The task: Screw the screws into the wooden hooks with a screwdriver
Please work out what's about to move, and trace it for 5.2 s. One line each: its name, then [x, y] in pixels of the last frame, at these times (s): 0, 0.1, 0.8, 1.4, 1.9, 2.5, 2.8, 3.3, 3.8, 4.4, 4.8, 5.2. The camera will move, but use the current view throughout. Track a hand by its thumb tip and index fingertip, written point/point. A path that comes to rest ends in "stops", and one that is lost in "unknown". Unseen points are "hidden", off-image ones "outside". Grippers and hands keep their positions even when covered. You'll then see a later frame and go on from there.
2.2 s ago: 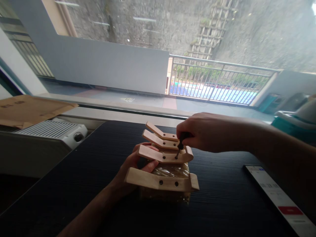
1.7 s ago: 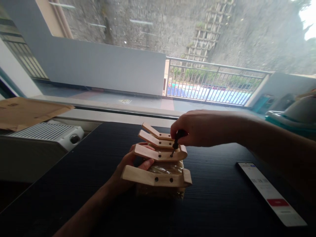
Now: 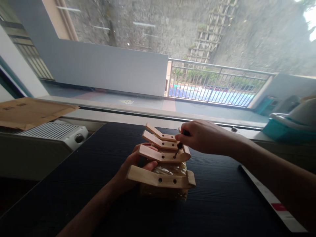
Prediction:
small black-handled screwdriver: [180, 145] [185, 141] [177, 167] [169, 173] [169, 173] [164, 175] [166, 174] [168, 173] [165, 180] [178, 157] stops
left hand: [156, 163]/[157, 152] [154, 163]/[156, 148] [140, 192]/[152, 170] [140, 202]/[155, 172] [142, 204]/[156, 174] [147, 201]/[159, 174] [149, 202]/[159, 181] [147, 205]/[159, 181] [158, 189]/[157, 176] [178, 170]/[172, 152] [176, 171]/[173, 154] [175, 173]/[173, 154]
right hand: [178, 138]/[191, 145] [182, 138]/[193, 145] [182, 159]/[189, 166] [170, 165]/[176, 175] [175, 169]/[179, 181] [173, 175]/[174, 184] [166, 164]/[166, 169] [169, 167]/[172, 172] [169, 176]/[164, 179] [183, 158]/[179, 157] [180, 153]/[179, 150] [177, 149]/[175, 151]

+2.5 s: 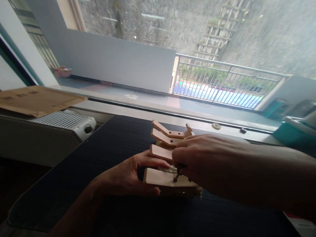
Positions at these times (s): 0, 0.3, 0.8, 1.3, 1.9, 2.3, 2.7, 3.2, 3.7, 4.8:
small black-handled screwdriver: [179, 170] [180, 170] [183, 169] [180, 175] [190, 154] [189, 153] [188, 153] [191, 150] [194, 147] [191, 152]
left hand: [158, 195]/[170, 170] [161, 196]/[170, 177] [159, 198]/[170, 176] [168, 184]/[167, 171] [187, 167]/[181, 148] [184, 168]/[182, 150] [183, 170]/[182, 151] [181, 164]/[179, 148] [181, 164]/[181, 151] [182, 163]/[182, 153]
right hand: [189, 171]/[190, 180] [181, 160]/[180, 165] [184, 163]/[186, 168] [184, 172]/[178, 174] [195, 155]/[191, 153] [193, 150]/[191, 146] [189, 145]/[187, 147] [193, 149]/[185, 151] [198, 146]/[195, 147] [191, 148]/[195, 146]

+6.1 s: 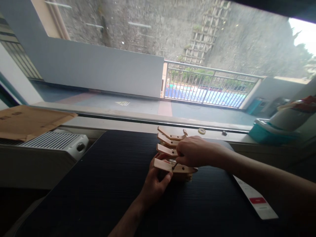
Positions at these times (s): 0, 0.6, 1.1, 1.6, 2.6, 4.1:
small black-handled screwdriver: [176, 164] [177, 162] [175, 164] [175, 163] [189, 162] [188, 162]
right hand: [177, 159]/[179, 159] [175, 157]/[179, 158] [179, 160]/[174, 162] [177, 161]/[175, 164] [193, 160]/[192, 164] [193, 158]/[190, 162]

